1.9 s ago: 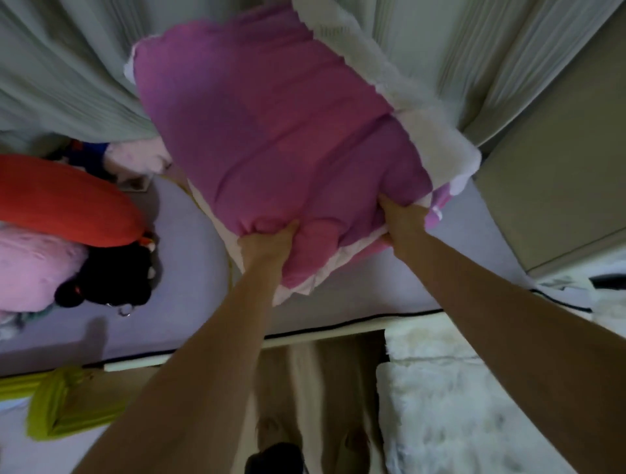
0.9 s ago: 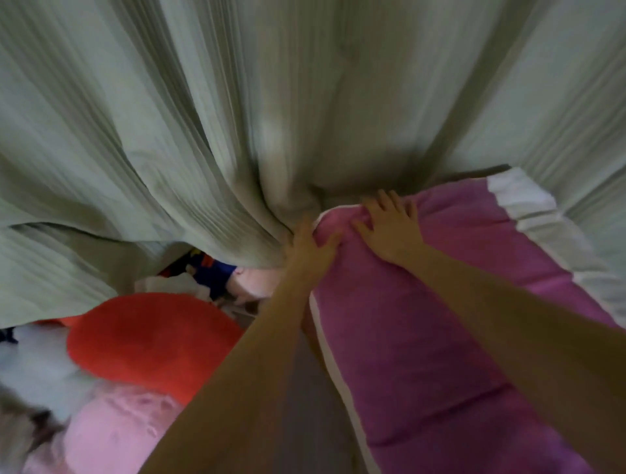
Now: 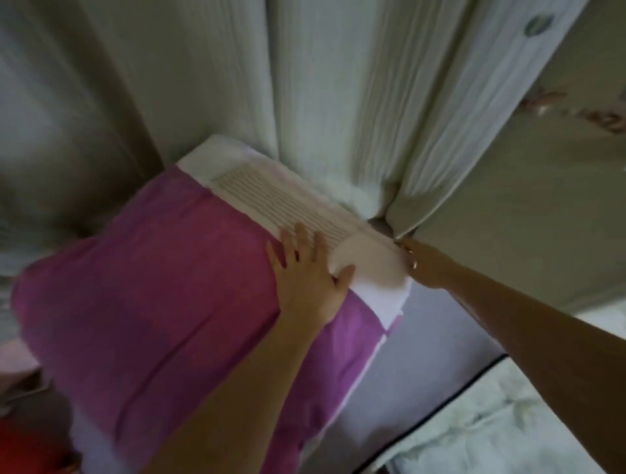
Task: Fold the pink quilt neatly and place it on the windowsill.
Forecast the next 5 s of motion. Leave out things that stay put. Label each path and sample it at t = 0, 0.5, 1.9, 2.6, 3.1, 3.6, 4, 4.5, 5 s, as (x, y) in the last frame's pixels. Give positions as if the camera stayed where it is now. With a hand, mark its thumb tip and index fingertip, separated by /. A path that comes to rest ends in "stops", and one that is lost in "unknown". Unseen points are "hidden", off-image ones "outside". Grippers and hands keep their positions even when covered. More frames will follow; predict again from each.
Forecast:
pink and purple quilt: (210, 298) (246, 310) (320, 310) (333, 282) (322, 292) (326, 301) (316, 313) (306, 343) (332, 373)
left hand: (351, 266)/(317, 232) (367, 269)/(323, 232) (351, 209)/(331, 180) (354, 200)/(322, 176) (340, 195)/(311, 174) (324, 203)/(303, 189) (337, 317)/(302, 276) (327, 386)/(302, 332) outside
right hand: (404, 266)/(400, 243) (389, 253)/(385, 247) (396, 204)/(397, 196) (348, 93)/(341, 85) (350, 149)/(345, 159) (345, 197)/(346, 187) (353, 288)/(366, 250) (362, 337)/(376, 295) outside

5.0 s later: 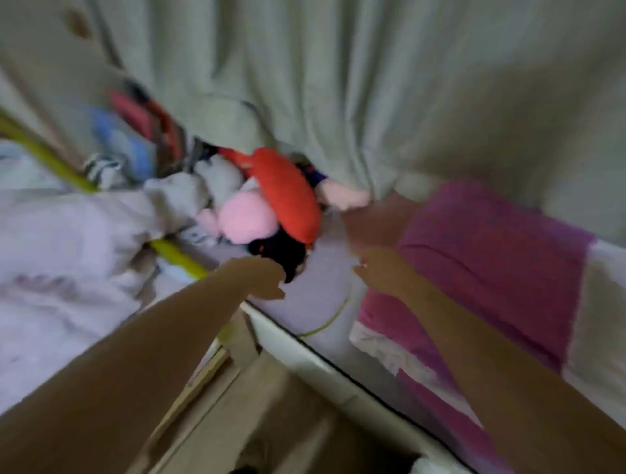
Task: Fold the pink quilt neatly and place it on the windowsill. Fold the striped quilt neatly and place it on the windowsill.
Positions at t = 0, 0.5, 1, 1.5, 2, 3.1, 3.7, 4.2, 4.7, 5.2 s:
left hand: (288, 289)/(284, 273) outside unknown
right hand: (358, 265)/(363, 261) outside unknown

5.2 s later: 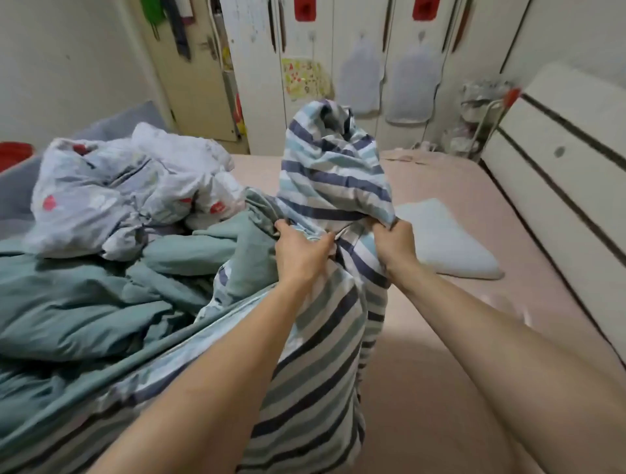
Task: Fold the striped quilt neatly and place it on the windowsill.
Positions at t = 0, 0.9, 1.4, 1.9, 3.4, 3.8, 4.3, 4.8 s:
green and striped quilt: (215, 323) (351, 360) (281, 387) (283, 387) outside (575, 367) (555, 377) (600, 408)
left hand: (333, 227)/(294, 220) (473, 426)/(457, 422) (270, 429)/(268, 421) (277, 431)/(269, 423) outside outside outside outside
right hand: (374, 221)/(368, 219) (496, 340)/(493, 359) (360, 391)/(355, 383) (344, 411)/(331, 392) outside outside outside outside

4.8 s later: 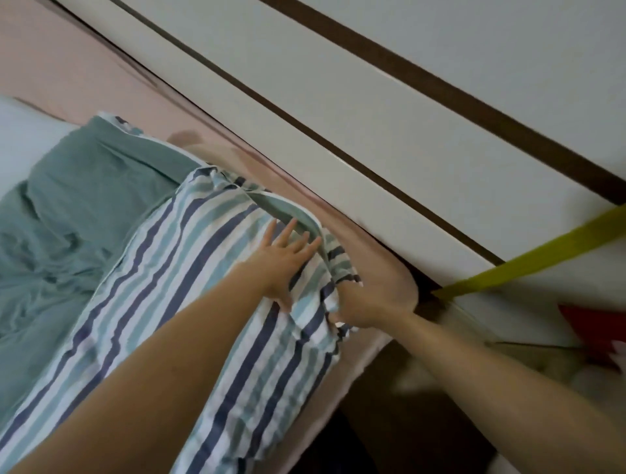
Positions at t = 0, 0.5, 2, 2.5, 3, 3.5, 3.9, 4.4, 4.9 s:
green and striped quilt: (137, 288) (121, 290) (136, 323) (118, 299) outside outside outside outside outside
left hand: (292, 308)/(319, 238) (266, 271)/(279, 263) (222, 255)/(204, 241) (114, 207)/(89, 187) (59, 233)/(68, 240) outside outside outside outside
right hand: (330, 312)/(329, 292) (336, 303)/(336, 303) (273, 226)/(279, 213) (141, 166)/(177, 158) (113, 197)/(107, 211) outside outside outside outside

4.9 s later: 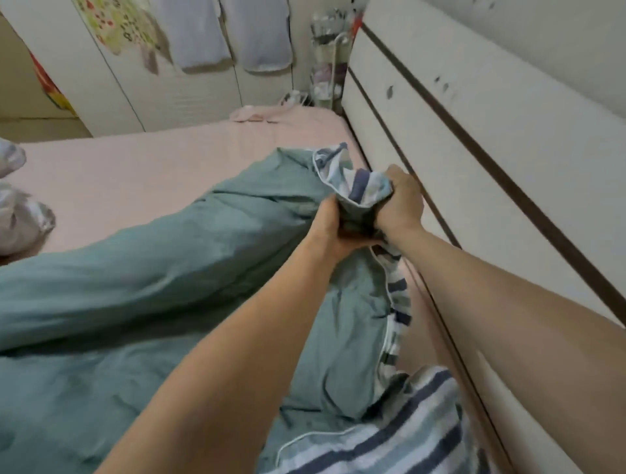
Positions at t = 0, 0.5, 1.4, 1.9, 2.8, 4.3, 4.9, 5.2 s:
green and striped quilt: (201, 323) (268, 289) (299, 344) (328, 359) outside outside outside outside
left hand: (341, 195)/(362, 200) (370, 226)/(376, 219) (415, 351)/(392, 335) (389, 311)/(389, 295) outside outside outside outside
right hand: (377, 179)/(381, 191) (370, 316)/(379, 313) (421, 356)/(423, 338) (450, 314)/(457, 286) outside outside outside outside

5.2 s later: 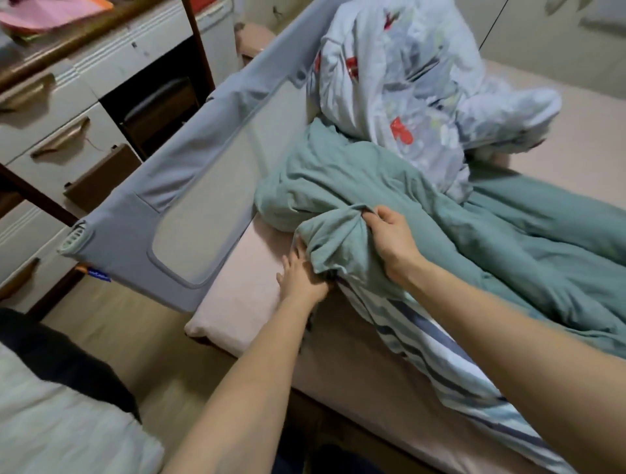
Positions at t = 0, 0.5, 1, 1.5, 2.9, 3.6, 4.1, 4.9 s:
green and striped quilt: (469, 269) (458, 307) outside (307, 424) (460, 243) (566, 344) outside outside
left hand: (334, 273)/(300, 238) (232, 242)/(247, 232) (49, 472)/(75, 428) (141, 294)/(163, 288) (422, 234)/(425, 223) (546, 376)/(534, 356) (588, 270)/(604, 249) outside
right hand: (362, 213)/(360, 219) (283, 267)/(308, 293) outside (249, 385)/(241, 384) (481, 279)/(471, 270) (569, 408)/(556, 375) outside outside

